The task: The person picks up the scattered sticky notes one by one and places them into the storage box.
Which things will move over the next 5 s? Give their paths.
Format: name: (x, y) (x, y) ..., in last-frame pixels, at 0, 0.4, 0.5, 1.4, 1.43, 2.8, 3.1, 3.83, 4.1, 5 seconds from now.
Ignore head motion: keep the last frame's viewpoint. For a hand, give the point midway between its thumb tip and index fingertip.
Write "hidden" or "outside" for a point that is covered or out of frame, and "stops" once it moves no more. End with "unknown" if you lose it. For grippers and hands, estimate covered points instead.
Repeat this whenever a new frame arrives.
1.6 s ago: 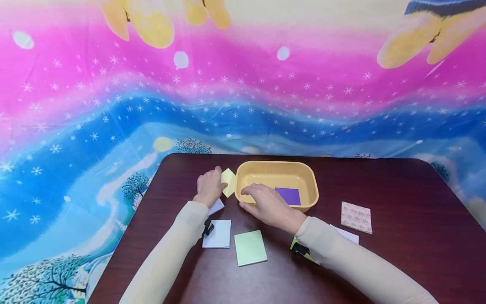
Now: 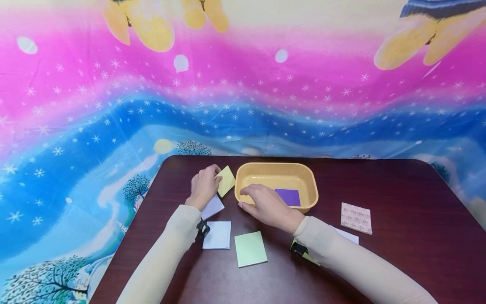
pale yellow sticky note pad: (225, 182) (224, 180) (223, 181) (219, 178) (219, 178) (218, 173) (221, 173) (230, 175) (233, 175) (244, 177)
left hand: (223, 174) (221, 174) (221, 174) (216, 173) (215, 173) (213, 168) (217, 169) (225, 171) (228, 171) (240, 172)
right hand: (242, 200) (242, 198) (242, 198) (240, 194) (240, 194) (242, 187) (244, 185) (250, 182) (253, 181) (259, 180)

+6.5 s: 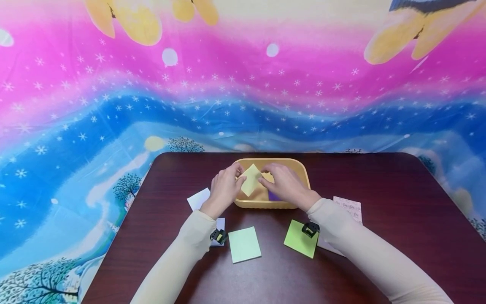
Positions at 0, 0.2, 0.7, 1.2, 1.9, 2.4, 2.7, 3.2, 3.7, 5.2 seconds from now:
pale yellow sticky note pad: (251, 180) (252, 181) (257, 183) (259, 185) (258, 187) stops
left hand: (247, 176) (249, 177) (253, 179) (256, 182) stops
right hand: (262, 176) (263, 177) (266, 176) (268, 177) (268, 177) (267, 179) (267, 179) (266, 181) (267, 182) (270, 184)

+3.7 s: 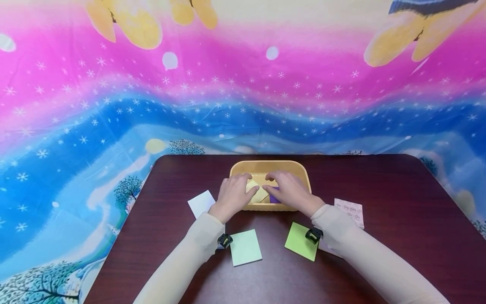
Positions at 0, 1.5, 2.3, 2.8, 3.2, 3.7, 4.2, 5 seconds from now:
left hand: (257, 183) (258, 186) (260, 190) (262, 193) (265, 196) (271, 199) (275, 203) (282, 208)
right hand: (267, 184) (271, 186) (271, 193) (275, 194) (279, 196) (284, 199) (290, 199) (299, 197)

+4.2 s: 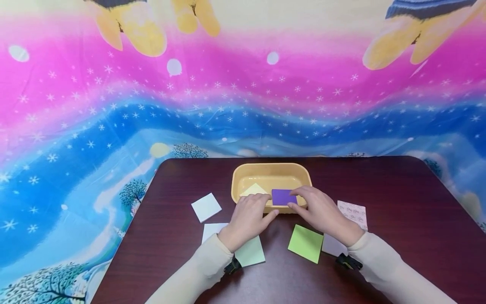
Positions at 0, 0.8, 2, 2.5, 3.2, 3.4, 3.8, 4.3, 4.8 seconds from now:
left hand: (277, 205) (284, 210) (296, 213) (302, 215) (310, 223) (311, 224) (314, 227) (317, 227) (319, 229)
right hand: (292, 201) (301, 199) (322, 198) (333, 197) (343, 201) (344, 201) (348, 203) (350, 205) (352, 210)

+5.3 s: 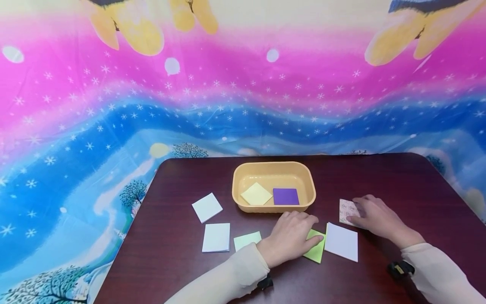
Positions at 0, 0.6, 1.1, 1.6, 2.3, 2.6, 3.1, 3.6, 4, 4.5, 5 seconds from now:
pink patterned sticky note pad: (353, 214) (354, 214) (354, 213) (354, 212) (353, 212) (352, 211) (352, 209) (353, 208) (351, 207) (350, 206) (347, 205)
left hand: (323, 230) (323, 231) (323, 230) (322, 228) (325, 225) (326, 222) (326, 220) (328, 218) (327, 214) (325, 210) (321, 208)
right hand: (355, 212) (355, 211) (355, 208) (358, 204) (356, 203) (357, 202) (357, 201) (356, 199) (355, 198) stops

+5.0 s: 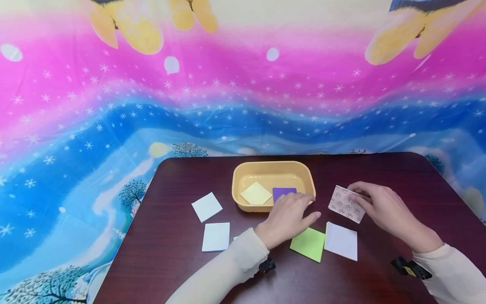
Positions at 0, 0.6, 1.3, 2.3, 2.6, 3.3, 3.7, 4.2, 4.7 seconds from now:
pink patterned sticky note pad: (347, 204) (342, 203) (333, 201) (324, 196) (321, 194) (315, 191) (309, 188) (305, 187) (300, 187)
left hand: (320, 207) (315, 204) (308, 201) (297, 194) (295, 193) (290, 189) (287, 187) (284, 187) (279, 185)
right hand: (352, 195) (345, 194) (337, 192) (327, 188) (325, 186) (318, 182) (313, 180) (309, 180) (303, 179)

